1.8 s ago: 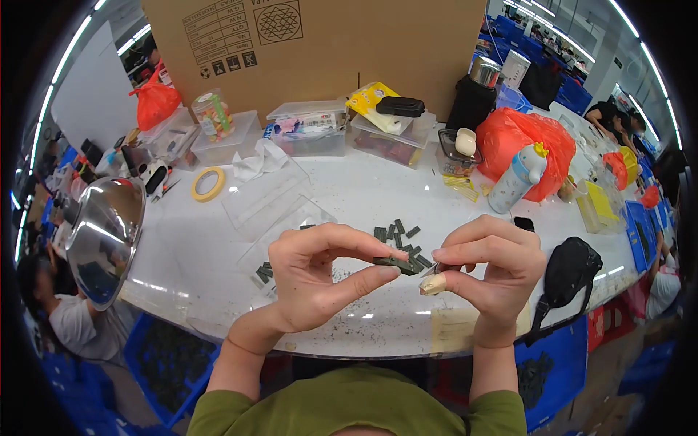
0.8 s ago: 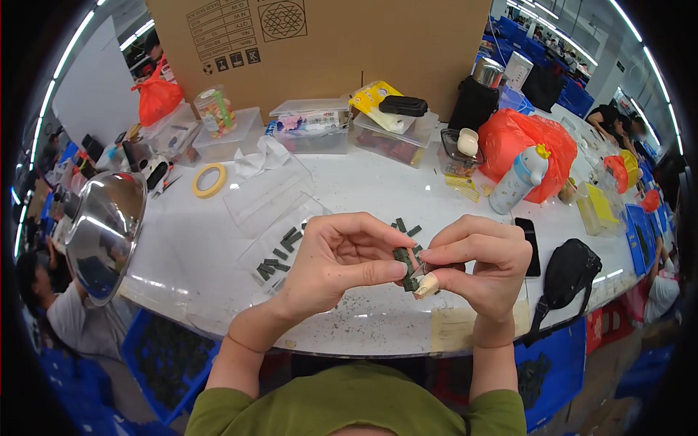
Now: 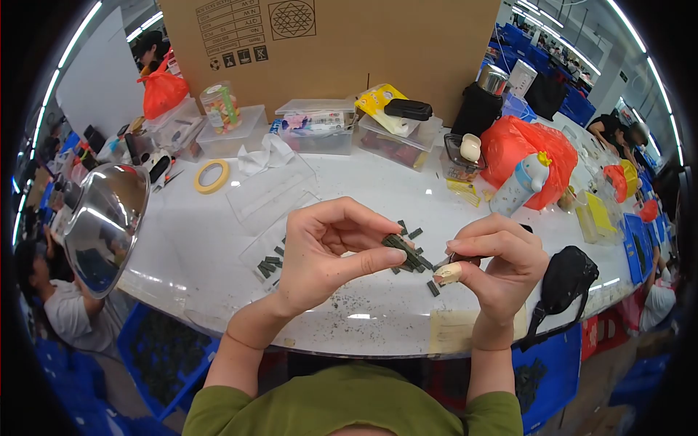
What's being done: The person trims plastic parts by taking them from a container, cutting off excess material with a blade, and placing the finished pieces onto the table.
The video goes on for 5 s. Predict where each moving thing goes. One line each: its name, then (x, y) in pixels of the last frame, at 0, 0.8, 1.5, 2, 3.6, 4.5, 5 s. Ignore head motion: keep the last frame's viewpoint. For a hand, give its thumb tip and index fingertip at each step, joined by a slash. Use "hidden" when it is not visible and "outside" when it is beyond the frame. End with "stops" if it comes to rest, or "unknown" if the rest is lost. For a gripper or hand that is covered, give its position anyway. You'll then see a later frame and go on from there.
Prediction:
small metal trimming blade: (448, 259) (479, 279) (435, 251) (443, 244) (436, 252) (448, 255) (433, 247)
dark green plastic part: hidden (384, 240) (419, 242) (412, 240) (420, 246) (427, 249) (417, 241)
left hand: (392, 262)/(392, 231) (376, 240)/(386, 229) (410, 254)/(417, 213) (409, 253)/(404, 226) (412, 263)/(423, 224) (415, 253)/(428, 215) (412, 250)/(423, 213)
right hand: (438, 269)/(448, 251) (464, 284)/(478, 268) (434, 262)/(442, 243) (439, 254)/(446, 235) (429, 263)/(442, 243) (444, 264)/(447, 245) (431, 260)/(438, 237)

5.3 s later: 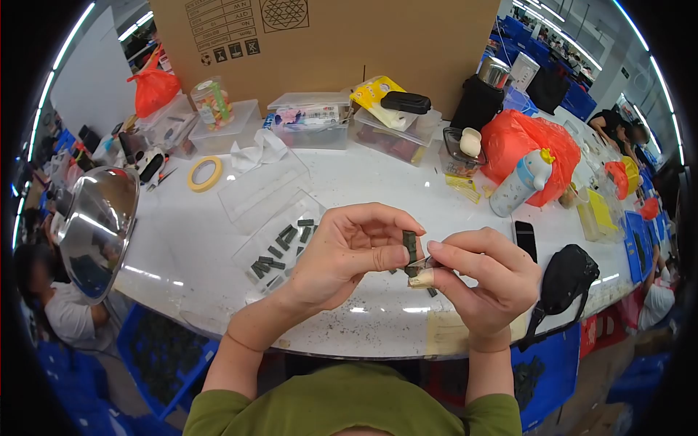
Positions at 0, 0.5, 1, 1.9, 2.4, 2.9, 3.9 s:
small metal trimming blade: (425, 263) (425, 263) (427, 265) (441, 256) (443, 256) (452, 256) (448, 264)
dark green plastic part: (410, 252) (411, 252) (410, 248) (409, 253) (408, 254) (323, 193) hidden
left hand: (404, 264)/(417, 225) (407, 263)/(418, 229) (407, 260)/(417, 226) (404, 270)/(399, 242) (407, 272)/(390, 245) (323, 214)/(329, 197) (412, 258)/(415, 230)
right hand: (426, 271)/(432, 252) (429, 267)/(435, 253) (425, 271)/(433, 254) (441, 263)/(449, 245) (446, 262)/(450, 245) (448, 265)/(456, 250) (441, 275)/(454, 257)

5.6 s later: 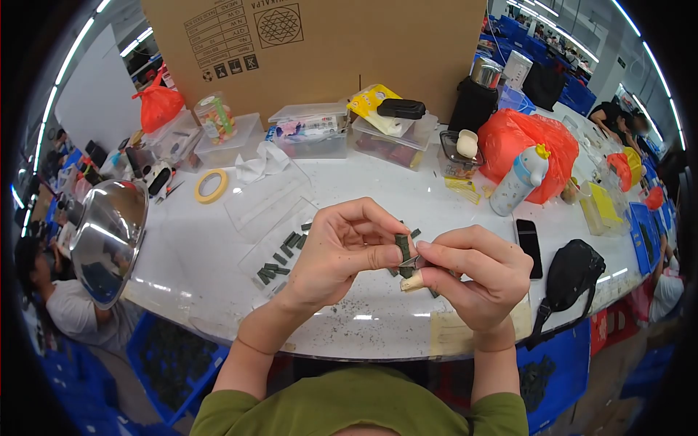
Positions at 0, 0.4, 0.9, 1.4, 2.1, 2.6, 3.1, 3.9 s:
small metal trimming blade: (418, 262) (415, 263) (417, 260) (417, 263) (422, 261) (432, 256) (430, 265) (423, 258)
left hand: (402, 260)/(392, 230) (400, 255)/(398, 224) (401, 259)/(391, 230) (398, 257)/(396, 225) (396, 262)/(393, 225) (394, 260)/(389, 228) (404, 257)/(406, 228) (403, 258)/(412, 224)
right hand: (417, 271)/(422, 252) (416, 273)/(421, 251) (415, 269)/(420, 246) (416, 271)/(422, 250) (420, 272)/(427, 252) (427, 262)/(436, 246) (427, 271)/(433, 255) (418, 274)/(423, 248)

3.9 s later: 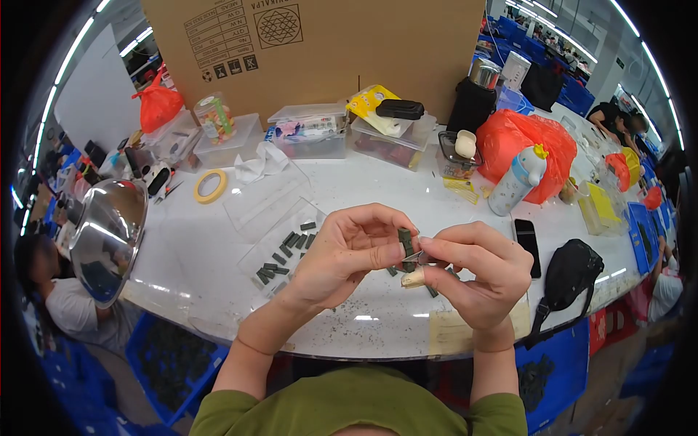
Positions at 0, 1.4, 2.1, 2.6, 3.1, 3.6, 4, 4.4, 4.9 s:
small metal trimming blade: (422, 256) (419, 259) (417, 261) (420, 259) (429, 257) (441, 251) (440, 249) (448, 263) (460, 257)
dark green plastic part: (407, 249) (407, 252) (404, 246) (405, 251) (400, 243) (404, 250) (405, 251) (392, 243) hidden
left hand: (402, 256)/(411, 222) (401, 259)/(410, 226) (399, 256)/(406, 224) (399, 259)/(407, 229) (397, 254)/(395, 225) (399, 270)/(389, 243) (402, 270)/(390, 245) (388, 256)/(382, 226) (390, 229)/(387, 228)
right hand: (418, 271)/(423, 245) (417, 270)/(420, 247) (417, 270)/(421, 250) (416, 270)/(422, 250) (422, 267)/(426, 248) (435, 262)/(443, 240) (436, 261)/(441, 240) (444, 273)/(447, 257) unknown

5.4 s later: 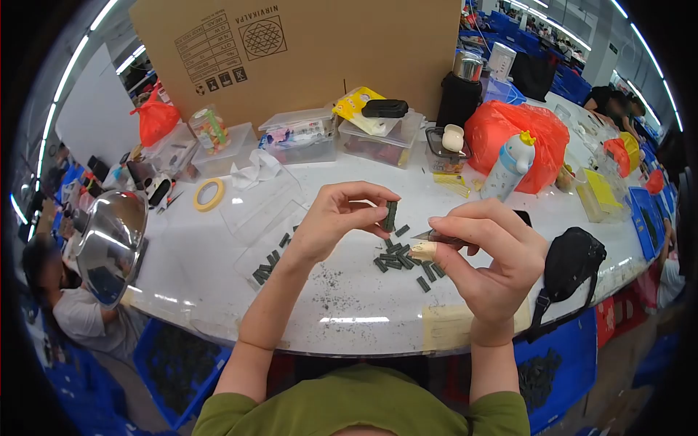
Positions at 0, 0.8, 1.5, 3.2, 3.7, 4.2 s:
small metal trimming blade: (435, 235) (388, 246) (384, 252) stops
dark green plastic part: (390, 216) (372, 237) (370, 237) hidden hidden hidden
left hand: (385, 216)/(395, 203) (366, 248)/(362, 215) (364, 249)/(362, 214) unknown
right hand: (429, 251)/(434, 229) (387, 255)/(390, 235) (390, 257)/(389, 242) stops

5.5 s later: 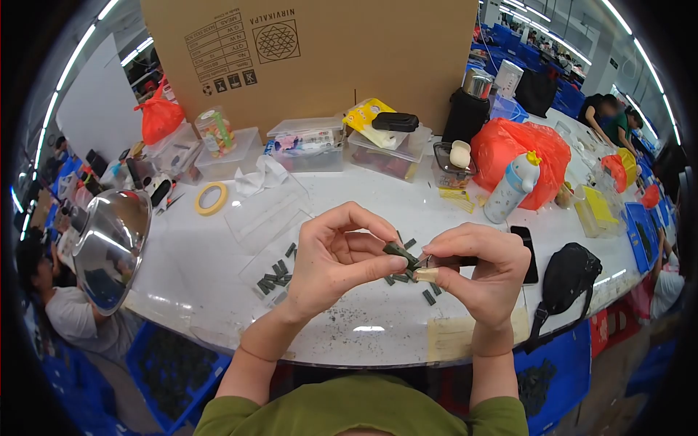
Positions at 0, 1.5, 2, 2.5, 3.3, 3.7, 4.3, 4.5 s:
small metal trimming blade: (434, 261) hidden (414, 262) (418, 260) (450, 263) (453, 271) (438, 262) (435, 257)
left hand: (397, 255)/(388, 231) (402, 266)/(409, 233) (401, 263)/(409, 229) (397, 260)/(402, 225) (342, 234)/(344, 218) (392, 235)/(392, 232) (390, 240)/(395, 241) (390, 237)/(398, 237)

